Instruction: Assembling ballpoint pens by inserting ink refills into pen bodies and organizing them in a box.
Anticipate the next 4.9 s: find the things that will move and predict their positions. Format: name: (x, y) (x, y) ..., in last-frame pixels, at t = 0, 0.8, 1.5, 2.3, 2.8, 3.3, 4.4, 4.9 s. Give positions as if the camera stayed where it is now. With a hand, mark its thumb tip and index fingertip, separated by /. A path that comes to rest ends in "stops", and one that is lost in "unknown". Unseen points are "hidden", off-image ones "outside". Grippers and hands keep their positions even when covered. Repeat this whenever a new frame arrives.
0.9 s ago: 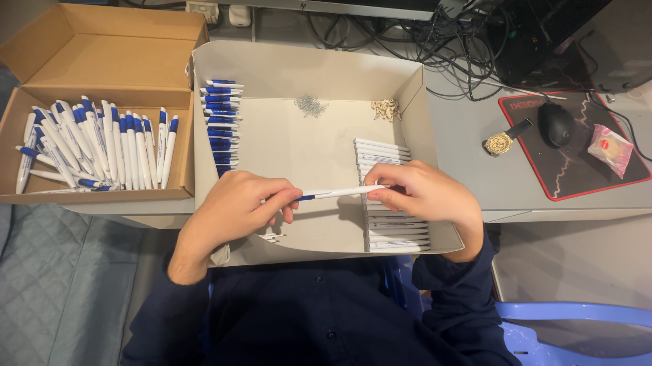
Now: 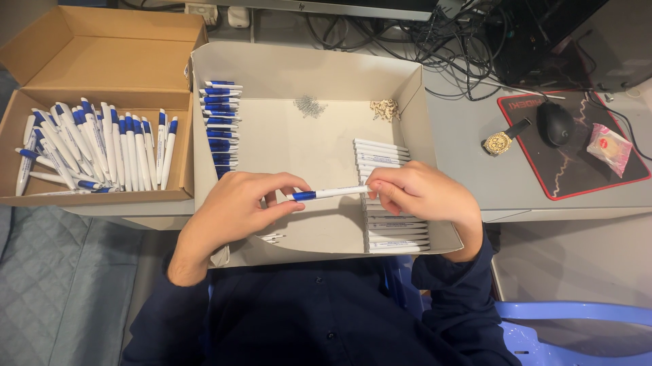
left hand: (300, 206)/(309, 189) (300, 204)/(308, 196) (297, 202)/(306, 199) (295, 196)/(300, 212) (296, 192)/(290, 220) (296, 208)/(303, 187) (294, 197)/(305, 195) (293, 195)/(302, 203)
right hand: (377, 182)/(373, 200) (375, 185)/(373, 199) (372, 188)/(372, 197) (372, 194)/(371, 195) (371, 198)/(369, 194) (375, 184)/(374, 200) (374, 192)/(374, 200) (372, 197)/(373, 198)

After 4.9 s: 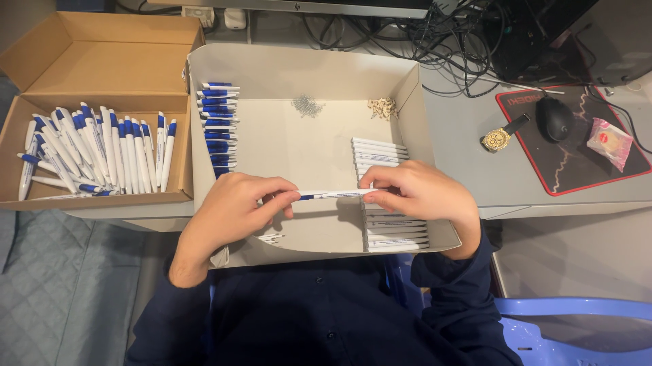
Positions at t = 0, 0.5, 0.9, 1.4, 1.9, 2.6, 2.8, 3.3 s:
blue pen top with white clip: (301, 196) (300, 194) (298, 189) (299, 192) (299, 192) (301, 196) (300, 192) (274, 160)
left hand: (290, 195)/(298, 203) (292, 192)/(302, 194) (293, 200)/(300, 183) (292, 198)/(300, 189) (293, 200)/(301, 200) (294, 191)/(292, 214) (288, 187)/(289, 211) (267, 165)/(275, 155)

